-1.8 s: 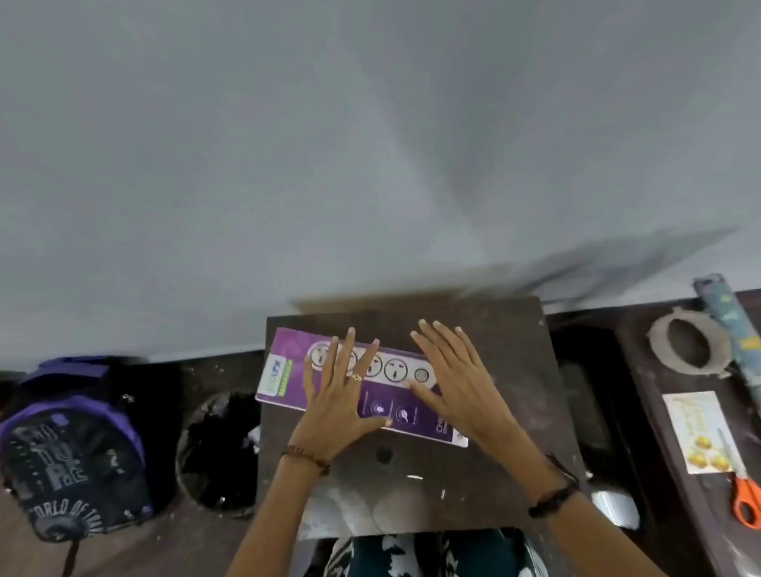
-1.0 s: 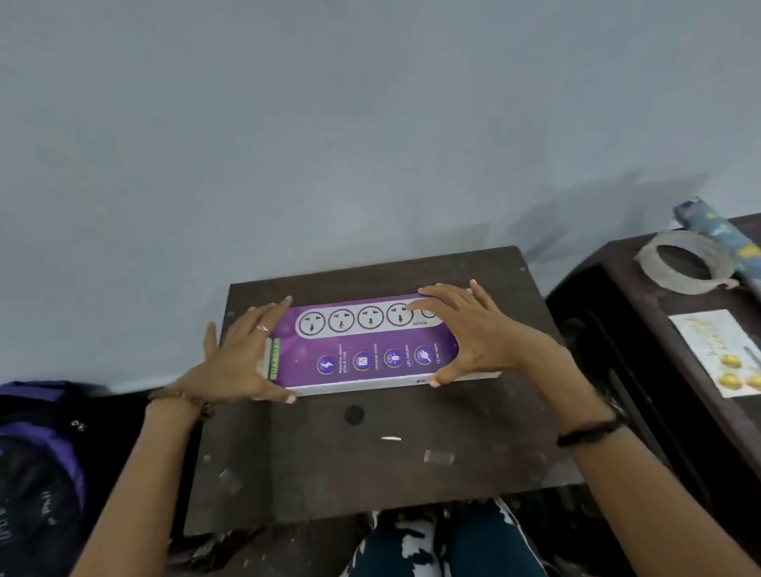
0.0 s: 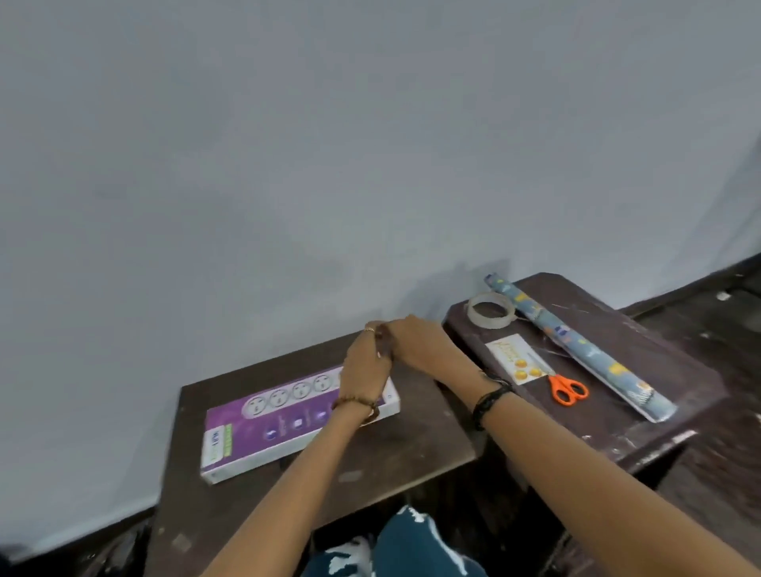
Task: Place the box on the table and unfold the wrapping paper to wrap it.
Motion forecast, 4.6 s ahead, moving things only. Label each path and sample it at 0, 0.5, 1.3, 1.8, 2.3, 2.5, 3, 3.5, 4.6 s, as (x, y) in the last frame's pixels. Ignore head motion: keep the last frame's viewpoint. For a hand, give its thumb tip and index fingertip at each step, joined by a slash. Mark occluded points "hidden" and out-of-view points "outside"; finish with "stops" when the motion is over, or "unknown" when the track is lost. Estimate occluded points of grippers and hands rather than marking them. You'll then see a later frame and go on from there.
blue animal-print wrapping paper: (575, 345) (576, 337) (343, 338) (288, 387) (274, 383) (262, 378) (254, 373) (250, 373) (298, 469)
left hand: (386, 346)/(388, 327) (537, 356)/(538, 334) (363, 343)/(363, 337) (291, 380)/(290, 388) (281, 389)/(276, 396) (275, 384)/(267, 392) (266, 389)/(256, 390) (265, 395)/(257, 396) (302, 465)/(297, 461)
right hand: (391, 336)/(385, 331) (568, 343)/(571, 332) (398, 359)/(391, 339) (328, 386)/(325, 352) (338, 399)/(335, 369) (316, 381)/(315, 363) (326, 434)/(335, 379) (351, 424)/(321, 365) (339, 442)/(322, 390)

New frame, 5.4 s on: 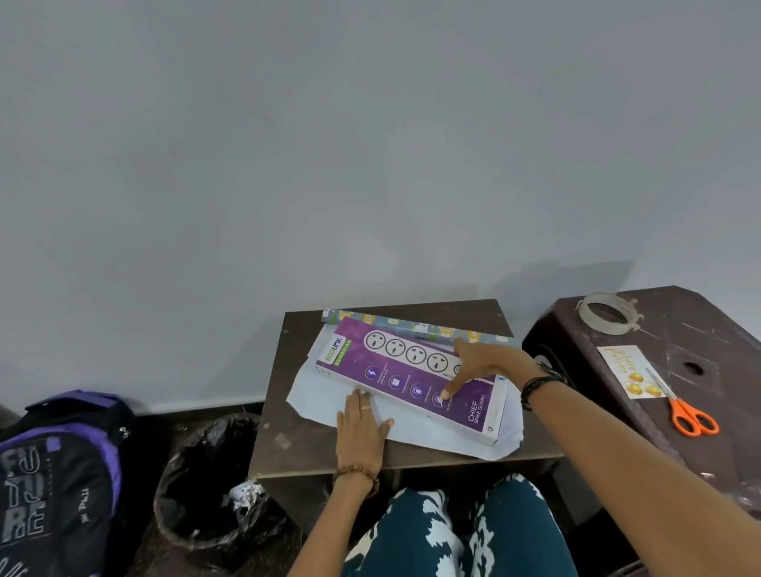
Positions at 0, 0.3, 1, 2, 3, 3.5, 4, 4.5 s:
purple power strip box: (411, 376) (404, 347) (404, 372) (397, 368) (397, 376) (406, 383) (409, 388) (404, 357)
blue animal-print wrapping paper: (402, 422) (403, 403) (404, 406) (401, 425) (395, 451) (400, 453) (401, 461) (395, 431)
left hand: (389, 411)/(363, 383) (404, 428)/(371, 387) (405, 439)/(378, 396) (398, 460)/(384, 468) (432, 444)/(422, 407) (426, 460)/(420, 426) (418, 469)/(419, 436) (418, 459)/(422, 436)
right hand: (440, 395)/(450, 360) (449, 374)/(443, 320) (448, 405)/(433, 365) (440, 387)/(433, 378) (434, 391)/(435, 374) (444, 406)/(443, 395) (446, 409)/(444, 402) (443, 374)/(439, 373)

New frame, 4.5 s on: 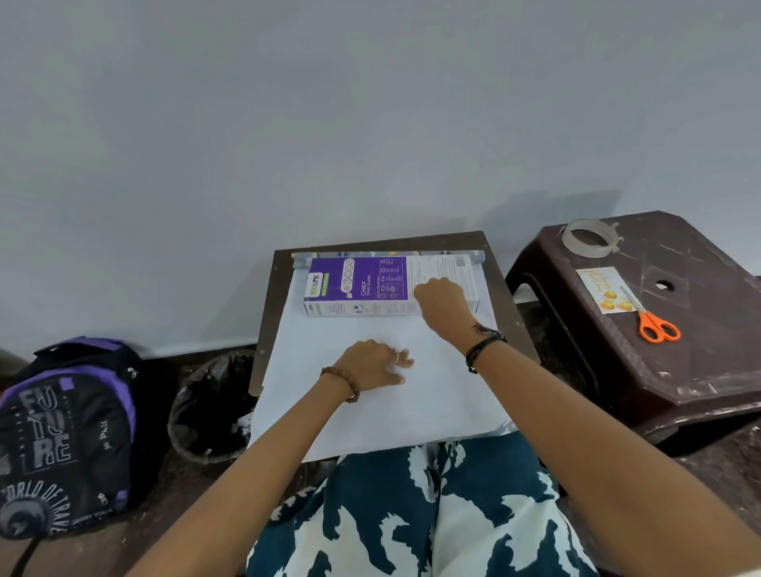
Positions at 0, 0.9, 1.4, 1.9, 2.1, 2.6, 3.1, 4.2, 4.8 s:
purple power strip box: (390, 283) (391, 276) (393, 276) (392, 284) (394, 290) (395, 294) (394, 296) (393, 297) (393, 315)
blue animal-print wrapping paper: (383, 351) (390, 352) (390, 344) (381, 345) (384, 345) (387, 352) (386, 356) (392, 361) (396, 369)
left hand: (404, 373)/(408, 355) (402, 250)/(389, 259) (387, 233)/(393, 224) (385, 276)/(388, 258) (383, 305)/(388, 279) (392, 274)/(390, 259) (395, 287)/(383, 269) (379, 272)/(378, 255) (384, 291)/(385, 271)
right hand: (427, 298)/(424, 298) (413, 330)/(421, 299) (412, 311)/(424, 287) (414, 311)/(423, 288) (423, 328)/(425, 297) (423, 346)/(422, 312) (415, 364)/(424, 312) (420, 349)/(423, 312) (413, 351)/(413, 307)

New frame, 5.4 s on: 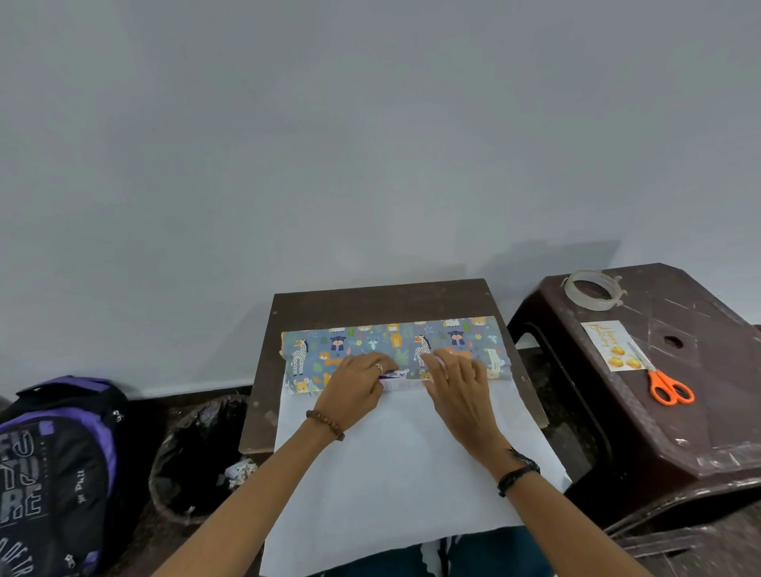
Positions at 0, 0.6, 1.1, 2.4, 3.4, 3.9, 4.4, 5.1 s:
purple power strip box: (396, 376) hidden hidden (399, 332) (396, 327) stops
blue animal-print wrapping paper: (400, 426) (401, 430) (402, 427) (404, 377) stops
left hand: (381, 378)/(391, 365) (354, 427)/(379, 387) (353, 418)/(379, 384) (386, 312)/(393, 303) (388, 307)/(390, 303) (392, 308)/(393, 303) (385, 347)/(394, 339) (397, 354)/(391, 316)
right hand: (432, 375)/(429, 354) (430, 383)/(424, 380) (439, 396)/(424, 367) (422, 358)/(411, 326) (415, 345)/(404, 324) (416, 347)/(404, 325) (415, 360)/(411, 330) (407, 377)/(404, 341)

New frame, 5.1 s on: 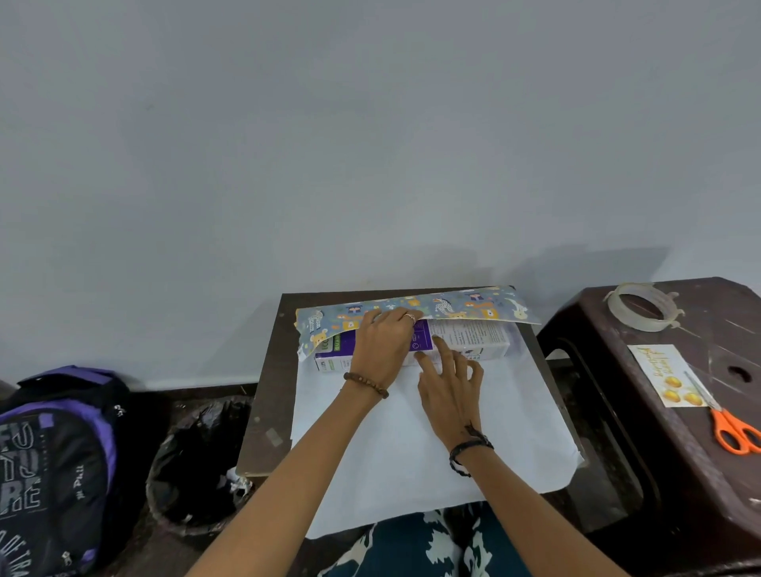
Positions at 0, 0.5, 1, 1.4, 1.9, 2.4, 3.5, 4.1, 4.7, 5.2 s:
blue animal-print wrapping paper: (421, 402) (420, 402) (421, 397) (419, 396) (419, 396) (417, 402) (416, 389) (405, 392) (373, 410) (378, 407)
left hand: (414, 372)/(409, 328) (418, 350)/(407, 321) (404, 386)/(418, 369) (392, 386)/(416, 367) (391, 413)/(408, 388) (426, 334)/(407, 305) (416, 352)/(414, 312) (412, 356)/(409, 318) (372, 372)/(374, 339) (372, 368)/(376, 333)
right hand: (424, 395)/(422, 356) (424, 399)/(423, 358) (433, 385)/(428, 365) (447, 372)/(435, 335) (440, 384)/(433, 341) (439, 383)/(432, 340) (433, 386)/(433, 339) (464, 357)/(499, 322) (452, 374)/(489, 333) (472, 364)/(506, 341)

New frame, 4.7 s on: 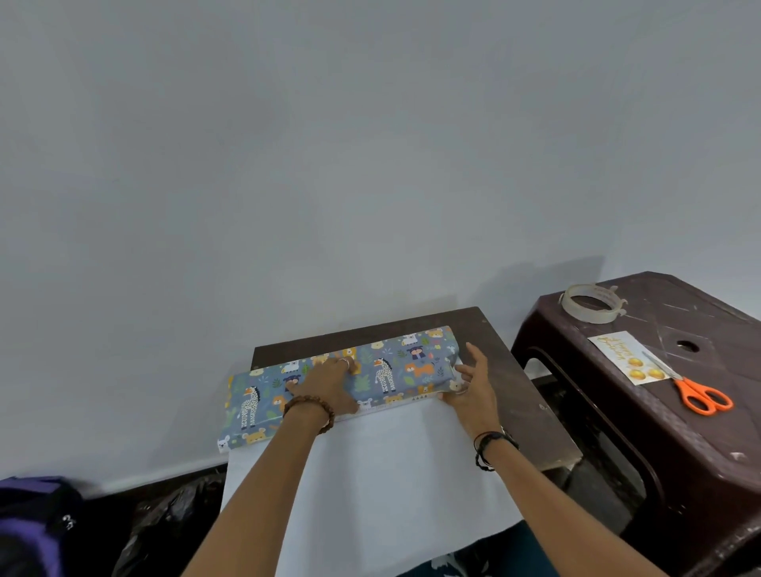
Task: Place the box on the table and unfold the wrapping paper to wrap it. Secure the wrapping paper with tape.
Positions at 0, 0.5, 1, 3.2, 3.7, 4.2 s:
roll of clear tape: (592, 303) (592, 303) (592, 303) (587, 300) (548, 294) (509, 359)
right hand: (436, 392)/(463, 346) (453, 379)/(480, 352) (476, 390)/(481, 353) (579, 315)/(592, 298) (542, 307)/(539, 303) (503, 367)/(505, 368)

